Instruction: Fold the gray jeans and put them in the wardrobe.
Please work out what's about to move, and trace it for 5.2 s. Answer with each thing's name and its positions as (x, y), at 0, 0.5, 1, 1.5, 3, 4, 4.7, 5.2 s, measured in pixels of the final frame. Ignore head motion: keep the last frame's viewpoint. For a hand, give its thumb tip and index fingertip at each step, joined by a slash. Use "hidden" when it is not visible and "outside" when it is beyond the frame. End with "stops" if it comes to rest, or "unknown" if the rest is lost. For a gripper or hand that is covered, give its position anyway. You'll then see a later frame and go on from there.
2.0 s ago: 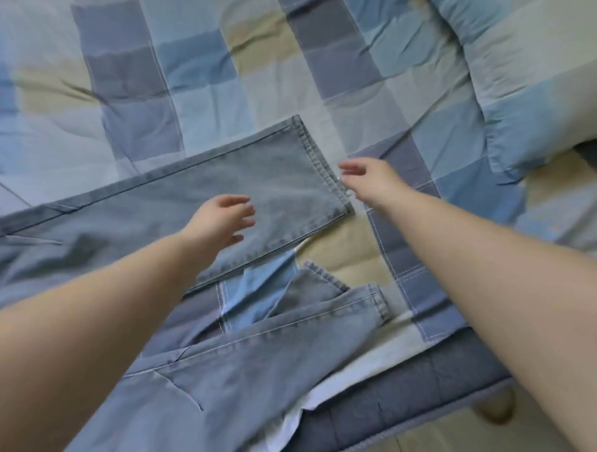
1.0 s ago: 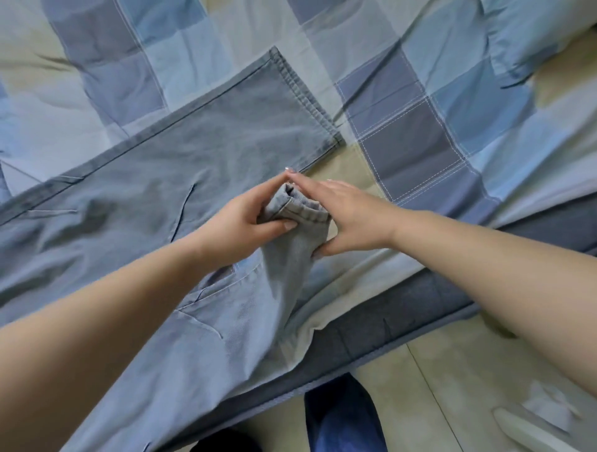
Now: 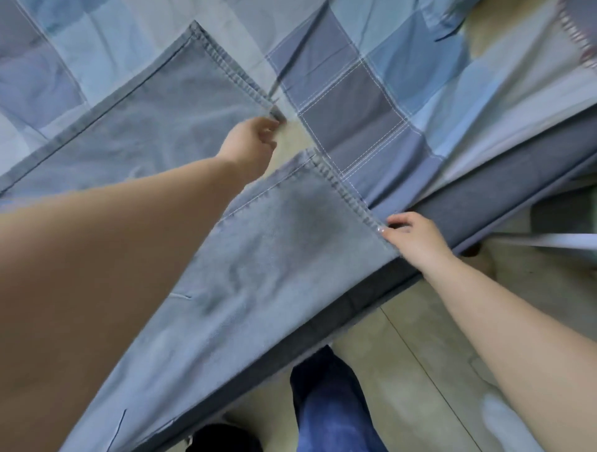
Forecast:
gray jeans: (205, 252) (77, 309) (77, 309) (36, 338) outside outside (67, 251) (34, 197)
left hand: (269, 139)/(278, 124) (127, 337)/(134, 324) outside outside outside (91, 360)/(87, 362) (218, 283)/(229, 280) (112, 93)/(113, 89)
right hand: (377, 229)/(384, 225) (290, 288)/(285, 276) outside outside outside (184, 275)/(163, 278) (307, 270)/(296, 260) (234, 156)/(240, 162)

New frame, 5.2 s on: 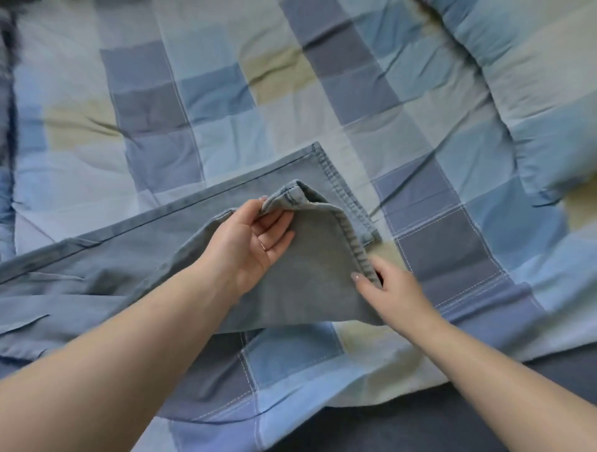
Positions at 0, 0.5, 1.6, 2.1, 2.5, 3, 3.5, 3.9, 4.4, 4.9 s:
gray jeans: (159, 270) (258, 245) (198, 264) (255, 280) (149, 288) (12, 302) outside outside outside outside
left hand: (269, 199)/(274, 198) (297, 126)/(300, 130) (263, 310)/(267, 303) (356, 169)/(314, 164) (180, 181)/(146, 124) outside outside outside outside (53, 359)/(48, 317)
right hand: (351, 273)/(353, 279) (357, 199)/(359, 196) (377, 237)/(378, 239) (331, 238)/(338, 214) (131, 284)/(125, 248) outside outside outside (47, 390)/(70, 363) (83, 375)/(84, 372)

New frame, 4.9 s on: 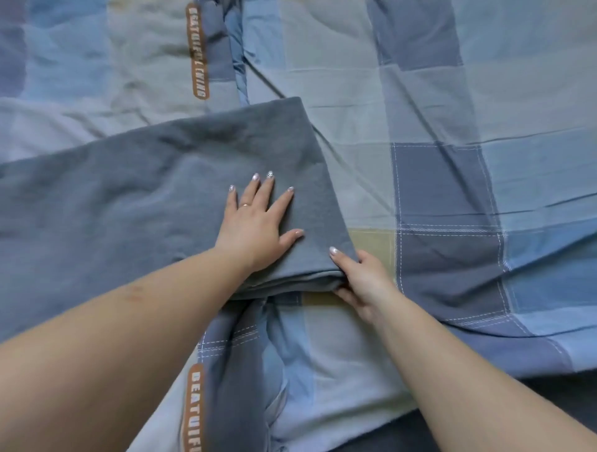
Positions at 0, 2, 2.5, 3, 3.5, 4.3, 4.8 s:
gray jeans: (177, 210) (81, 226) (90, 232) (99, 241) (106, 243) (82, 256) (108, 242)
right hand: (328, 251)/(328, 249) outside (115, 323)/(111, 292) (119, 305)/(116, 297) (118, 135)/(131, 142) outside (41, 248)/(37, 214)

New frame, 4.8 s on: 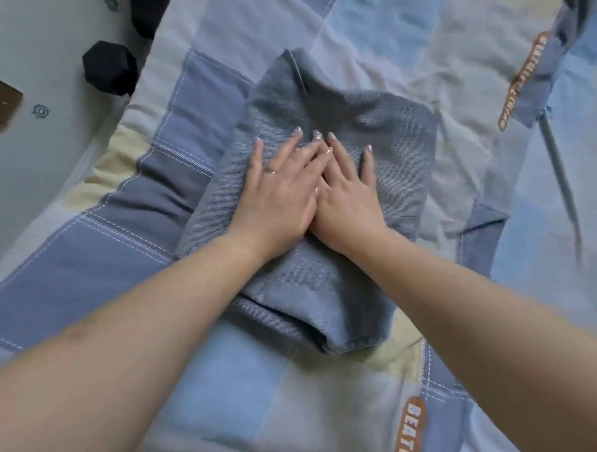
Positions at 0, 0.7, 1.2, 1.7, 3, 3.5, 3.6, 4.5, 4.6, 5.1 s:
gray jeans: (312, 205) (312, 205) (308, 202) (427, 320) hidden hidden hidden hidden hidden hidden
left hand: (314, 191)/(319, 154) (303, 188)/(288, 138) (271, 183)/(250, 171) (386, 338)/(334, 284) unknown
right hand: (303, 192)/(305, 153) (303, 327)/(303, 284) (371, 237)/(380, 229) (595, 360)/(585, 332) unknown

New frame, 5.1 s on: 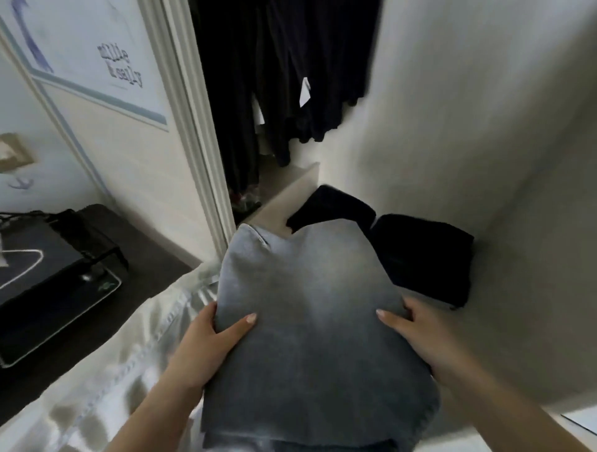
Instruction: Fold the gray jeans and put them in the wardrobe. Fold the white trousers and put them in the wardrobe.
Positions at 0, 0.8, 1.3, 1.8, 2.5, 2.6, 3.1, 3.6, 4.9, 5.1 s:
gray jeans: (312, 336) (364, 259) (341, 212) (339, 216) stops
white trousers: (121, 382) hidden hidden hidden hidden hidden hidden hidden (178, 377) (169, 381)
left hand: (259, 317)/(247, 304) (339, 237)/(334, 232) (326, 194)/(321, 184) (335, 208)/(338, 188) (333, 213)/(330, 199) (332, 217)/(329, 206) (325, 227)/(324, 217) (315, 199)/(316, 198) (142, 307)/(134, 293) (129, 287)/(97, 267)
right hand: (372, 307)/(371, 297) (403, 261)/(406, 256) (370, 217)/(372, 218) (348, 215)/(360, 200) (346, 219)/(359, 209) (339, 221)/(353, 213) (335, 236)/(345, 229) (339, 201)/(335, 200) (157, 274)/(133, 272) (66, 268)/(42, 268)

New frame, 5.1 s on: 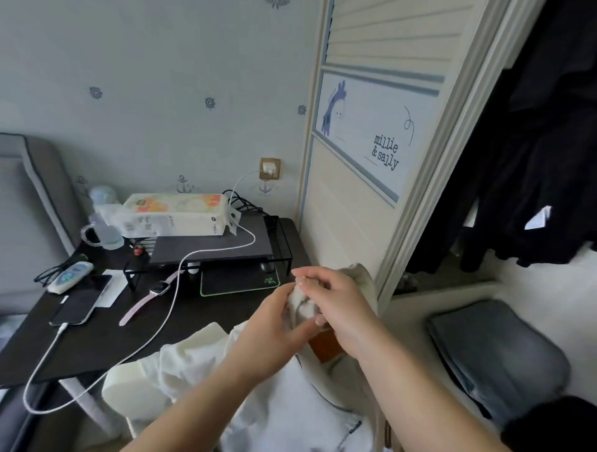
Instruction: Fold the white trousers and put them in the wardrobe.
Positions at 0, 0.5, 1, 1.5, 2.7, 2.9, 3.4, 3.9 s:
white trousers: (285, 396) (252, 388) (168, 420) outside hidden hidden hidden hidden
left hand: (326, 316)/(316, 288) (229, 289)/(239, 277) (69, 276)/(64, 278) unknown
right hand: (298, 277)/(289, 270) (280, 286)/(268, 249) (227, 232)/(202, 238) outside unknown

